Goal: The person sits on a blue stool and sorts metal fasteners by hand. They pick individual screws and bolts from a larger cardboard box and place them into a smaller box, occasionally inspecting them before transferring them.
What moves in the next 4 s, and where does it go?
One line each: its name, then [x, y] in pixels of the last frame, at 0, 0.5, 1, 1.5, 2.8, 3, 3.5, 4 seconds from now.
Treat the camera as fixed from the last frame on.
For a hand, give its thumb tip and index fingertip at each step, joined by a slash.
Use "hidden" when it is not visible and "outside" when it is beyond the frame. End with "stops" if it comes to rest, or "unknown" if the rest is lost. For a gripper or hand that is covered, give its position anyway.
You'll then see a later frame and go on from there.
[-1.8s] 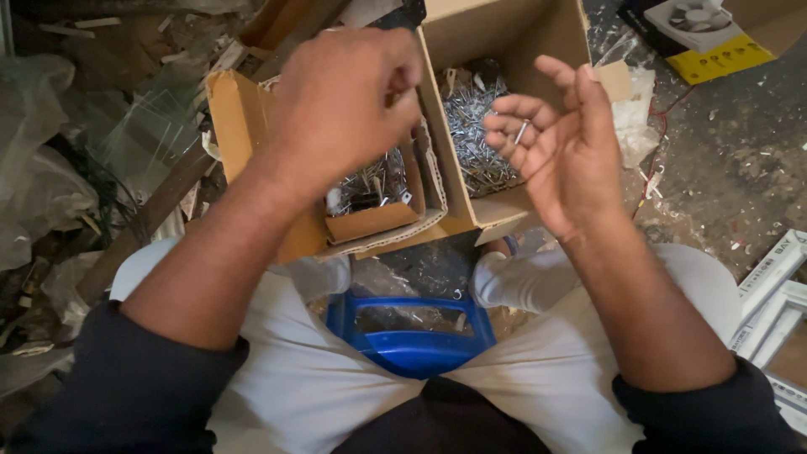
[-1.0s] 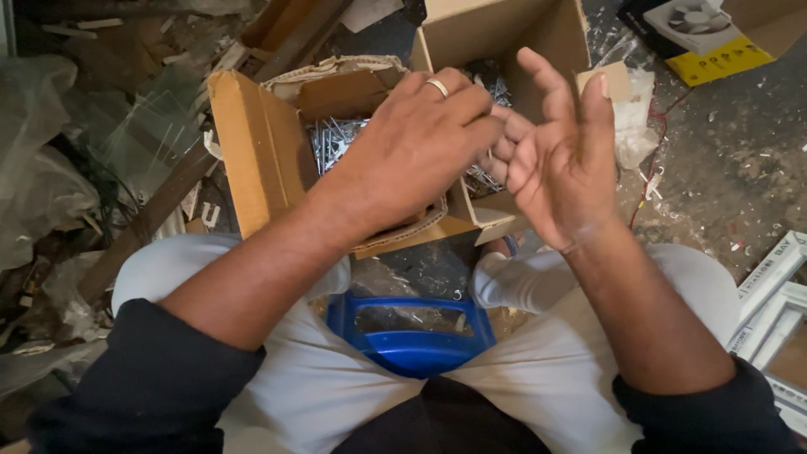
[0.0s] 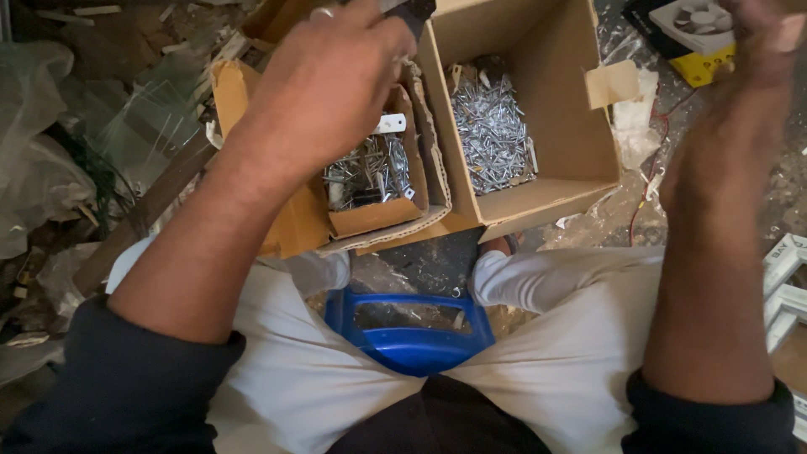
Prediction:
small bunch of silver screws: hidden hidden hidden hidden [509, 118] [499, 121] [507, 125] [529, 119]
left hand: [394, 67]/[393, 60] [393, 99]/[382, 71] [405, 87]/[386, 52] [415, 71]/[399, 26] [502, 121]/[511, 96] [491, 115]/[498, 94] [490, 114]/[500, 106] [484, 96]/[477, 102]
right hand: [783, 60]/[711, 2] [553, 104]/[563, 80] [504, 136]/[504, 119] [502, 135]/[506, 135] [512, 121]/[524, 102] [510, 119]/[504, 98] [536, 76]/[501, 96] [552, 79]/[520, 82]

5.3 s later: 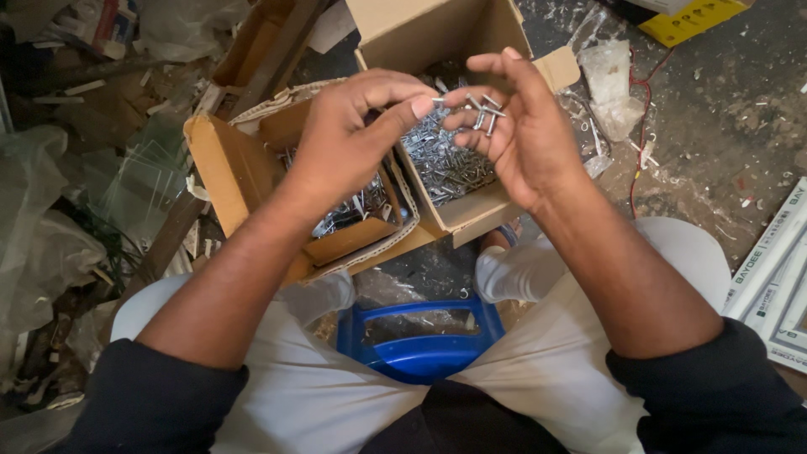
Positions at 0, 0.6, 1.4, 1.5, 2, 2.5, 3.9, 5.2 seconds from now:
small bunch of silver screws: [485, 113] [486, 113] [485, 116] [485, 116] [493, 118] [475, 131] [467, 127] [463, 130]
left hand: [422, 105]/[430, 98] [427, 103]/[438, 94] [424, 106]/[435, 100] [419, 98]/[429, 92] [346, 101]/[323, 108] [440, 127]/[431, 104] [429, 136]/[435, 106] [369, 84]/[373, 69]
right hand: [515, 53]/[473, 66] [513, 68]/[483, 57] [505, 74]/[476, 66] [496, 88]/[476, 64] [493, 78]/[486, 60] [515, 55]/[444, 92] [527, 55]/[462, 69] [512, 63]/[456, 69]

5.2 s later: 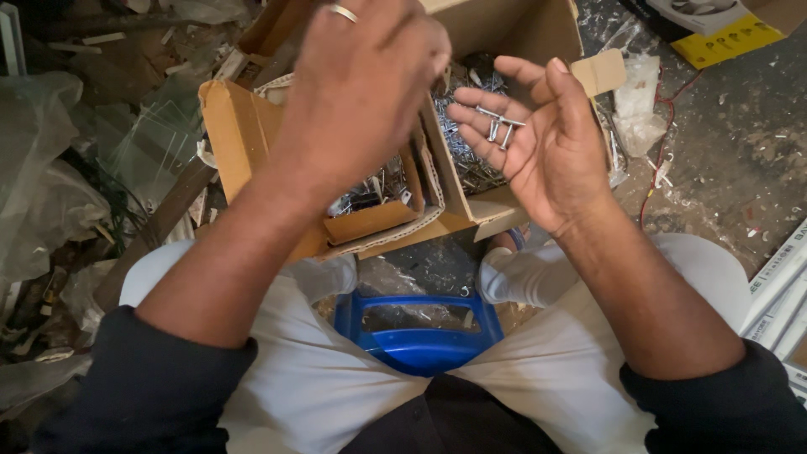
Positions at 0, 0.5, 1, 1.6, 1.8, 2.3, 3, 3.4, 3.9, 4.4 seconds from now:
small bunch of silver screws: [499, 126] [508, 120] [505, 122] [501, 136] [499, 138] [504, 118] [505, 125] [499, 126] [489, 138] [536, 103]
right hand: [562, 62]/[500, 63] [570, 58]/[512, 60] [572, 61]/[510, 59] [556, 69]/[485, 74] [556, 68]/[484, 73] [522, 116]/[515, 74] [520, 114]/[515, 76] [515, 120]/[514, 56] [497, 134]/[506, 46] [535, 107]/[539, 57]

